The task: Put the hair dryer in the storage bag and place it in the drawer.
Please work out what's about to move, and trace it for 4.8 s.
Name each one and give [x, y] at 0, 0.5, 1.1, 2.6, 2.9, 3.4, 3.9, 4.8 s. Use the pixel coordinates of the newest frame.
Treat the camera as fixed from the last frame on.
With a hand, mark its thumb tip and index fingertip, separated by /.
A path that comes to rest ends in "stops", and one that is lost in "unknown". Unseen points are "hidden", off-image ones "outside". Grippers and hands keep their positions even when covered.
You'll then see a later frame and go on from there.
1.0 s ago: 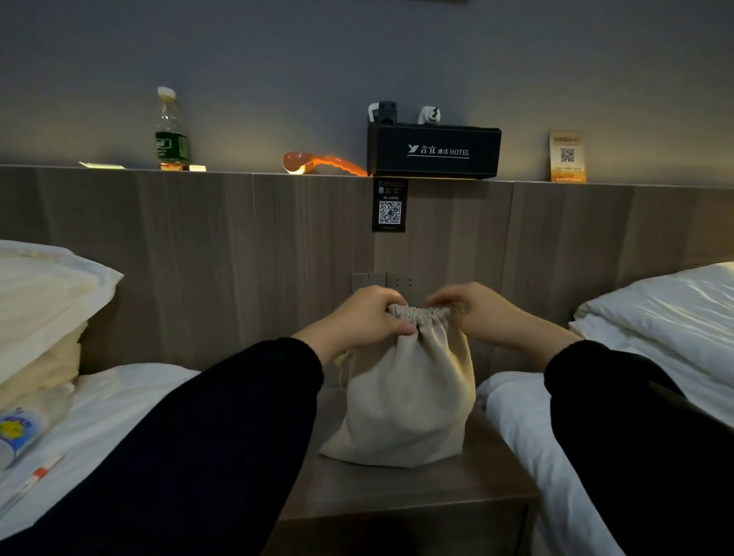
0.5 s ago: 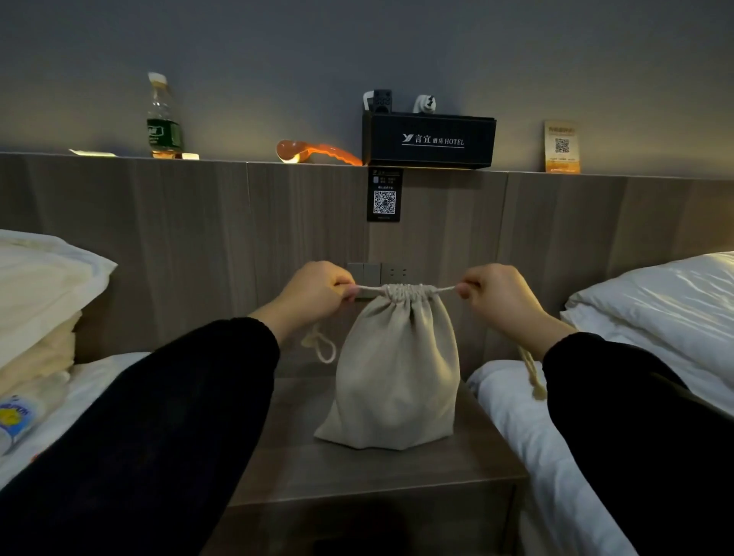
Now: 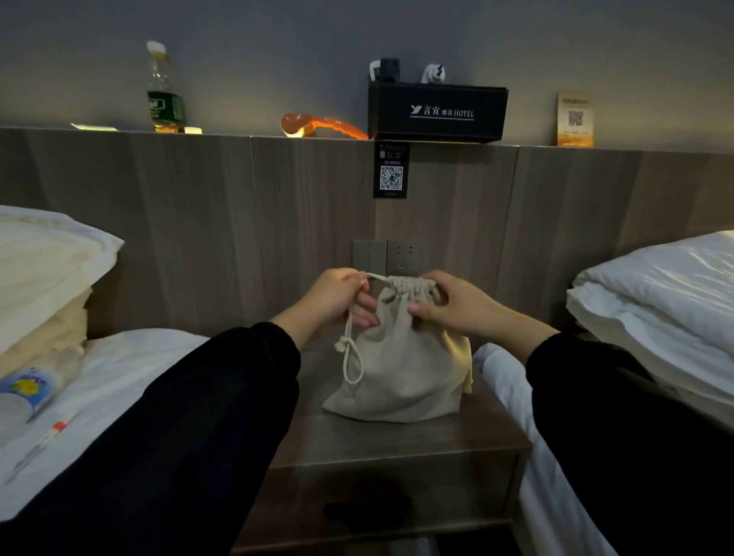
beige drawstring storage bag: [401, 358] [413, 379] [399, 384] [485, 490] [477, 494] [417, 521] [374, 516] [390, 507]
wooden nightstand drawer: [373, 500] [373, 500] [373, 500] [377, 552] outside outside outside outside
left hand: [362, 274]/[368, 291] [400, 408]/[405, 333] [393, 391]/[390, 343] outside/[370, 549] [357, 484]/[369, 513] [373, 489]/[368, 511] [357, 511]/[354, 514] outside/[373, 487]
right hand: [405, 303]/[411, 286] [418, 320]/[420, 339] [416, 370]/[410, 353] [546, 460]/[529, 450] [534, 462]/[517, 450] [478, 509]/[469, 505] [421, 500]/[413, 493] outside/[425, 515]

